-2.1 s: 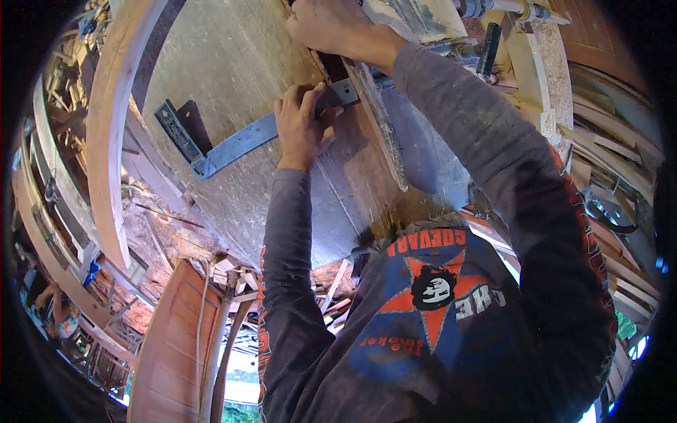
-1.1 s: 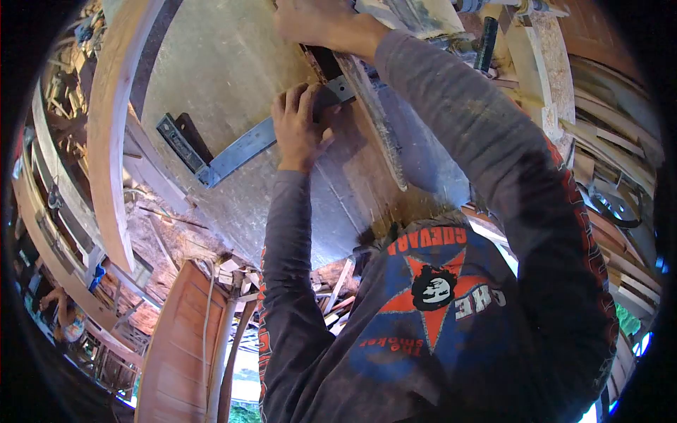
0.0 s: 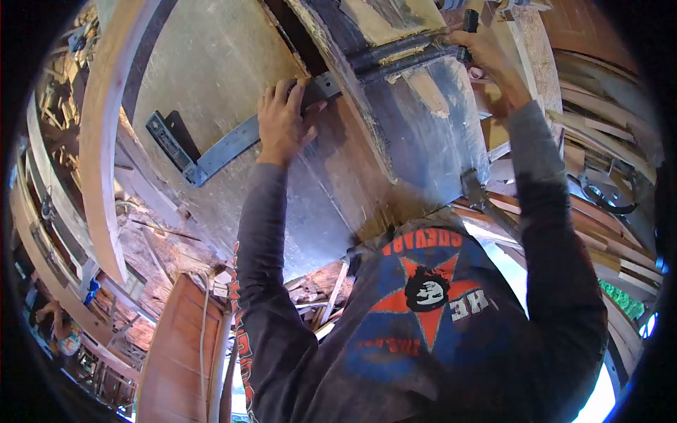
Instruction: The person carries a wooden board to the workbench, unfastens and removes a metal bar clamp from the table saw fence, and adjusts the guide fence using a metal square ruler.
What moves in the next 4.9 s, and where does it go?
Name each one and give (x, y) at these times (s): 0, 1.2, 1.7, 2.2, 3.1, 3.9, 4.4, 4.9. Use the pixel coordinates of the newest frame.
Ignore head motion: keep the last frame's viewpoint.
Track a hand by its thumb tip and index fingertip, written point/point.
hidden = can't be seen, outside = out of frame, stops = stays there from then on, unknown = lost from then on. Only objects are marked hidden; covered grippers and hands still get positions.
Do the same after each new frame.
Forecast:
wooden guide fence with metal rails: (323, 44) (323, 44) (323, 48) (324, 51) (313, 29) stops
left hand: (318, 110)/(306, 81) (320, 109)/(307, 81) (321, 107)/(307, 77) (320, 106)/(307, 78) (322, 118)/(307, 76) (319, 121)/(308, 81) (313, 123)/(306, 80) (309, 125)/(305, 80)
right hand: (451, 38)/(452, 28) (441, 58)/(433, 45) (402, 79)/(394, 70) (397, 82)/(386, 72) (427, 72)/(424, 64) (448, 32)/(461, 27) (445, 23)/(450, 24) (473, 33)/(492, 17)

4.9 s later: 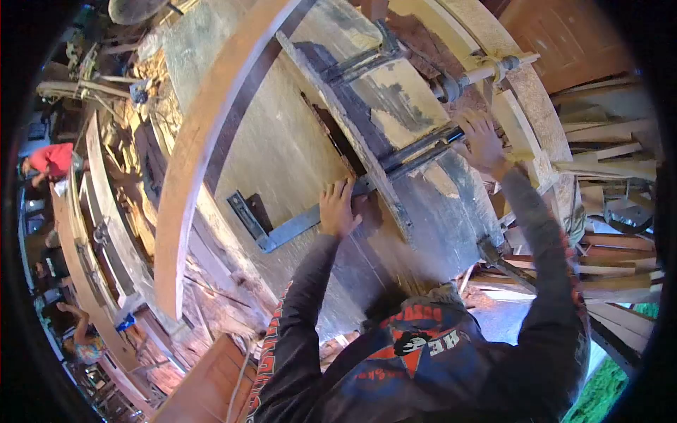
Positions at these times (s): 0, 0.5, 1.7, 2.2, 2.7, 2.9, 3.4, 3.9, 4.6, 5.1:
metal try square: (295, 226) (289, 227) (249, 127) (250, 127) (251, 127) (250, 128) (243, 141) (249, 133) stops
wooden guide fence with metal rails: (351, 132) (351, 132) (351, 132) (351, 132) (351, 132) (351, 132) (351, 125) (351, 119) (341, 115) (338, 111)
black metal clamp handle: (457, 134) (447, 131) (442, 126) (441, 126) (444, 129) (455, 128) stops
black metal clamp handle: (385, 35) (385, 35) (385, 35) (385, 35) (385, 35) (385, 35) (405, 40) hidden hidden hidden
left hand: (355, 212)/(351, 179) (356, 208)/(349, 182) (296, 105)/(296, 88) (297, 105)/(297, 90) (295, 106)/(296, 90) (296, 107)/(297, 91) (295, 107)/(292, 89) (301, 114)/(295, 89) stops
right hand: (461, 128)/(471, 110) (448, 130)/(450, 122) (439, 127)/(446, 126) (440, 126)/(444, 124) (446, 134)/(446, 125) (413, 78)/(417, 56) (399, 48)/(400, 39) (276, 74)/(265, 63) (289, 59)/(284, 50) (312, 58)/(300, 50)

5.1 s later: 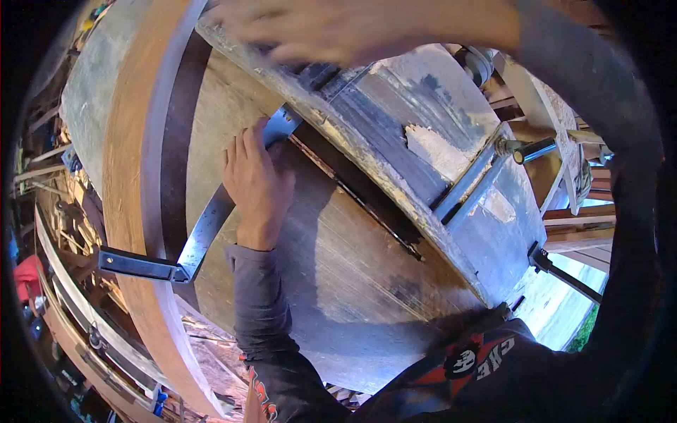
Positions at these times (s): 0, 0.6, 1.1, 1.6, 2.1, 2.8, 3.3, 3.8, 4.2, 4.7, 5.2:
metal try square: (209, 224) (208, 225) (208, 226) (210, 225) (209, 226) (206, 229) (210, 225) (213, 236) (252, 327) (349, 343) (342, 336)
left hand: (276, 161)/(263, 120) (271, 161)/(263, 121) (276, 158)/(263, 121) (272, 153)/(265, 118) (279, 160)/(264, 121) (271, 157)/(265, 120) (275, 162)/(265, 118) (277, 150)/(253, 120) (309, 274)/(288, 251) (402, 296)/(399, 278) (395, 285)/(392, 266)
right hand: (296, 51)/(260, 38) (221, 122)/(211, 111) (338, 29)/(323, 16) (423, 6)/outside (227, 121)/(226, 110) (420, 4)/outside outside/(384, 3) outside (499, 241)/(503, 227) (407, 237)/(398, 212) (371, 218)/(364, 192)

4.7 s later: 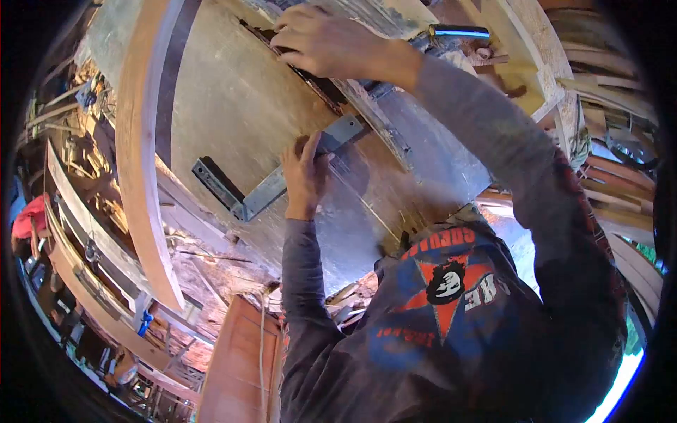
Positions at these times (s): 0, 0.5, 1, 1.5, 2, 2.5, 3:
metal try square: (270, 189) (264, 180) (265, 176) (262, 179) stops
black metal clamp handle: (459, 32) (459, 32) (459, 32) (452, 32) (445, 33) (446, 27) (459, 34)
left hand: (328, 157)/(320, 132) (321, 145)/(313, 118) (323, 138)/(313, 116) (322, 140)/(312, 117) (322, 144)/(310, 117) (323, 145)/(310, 116) (335, 157)/(313, 116)
right hand: (290, 60)/(284, 44) (277, 58)/(272, 41) (283, 60)/(278, 41) (396, 27)/(391, 2) (447, 40)/(430, 21) (446, 43)/(442, 40) outside

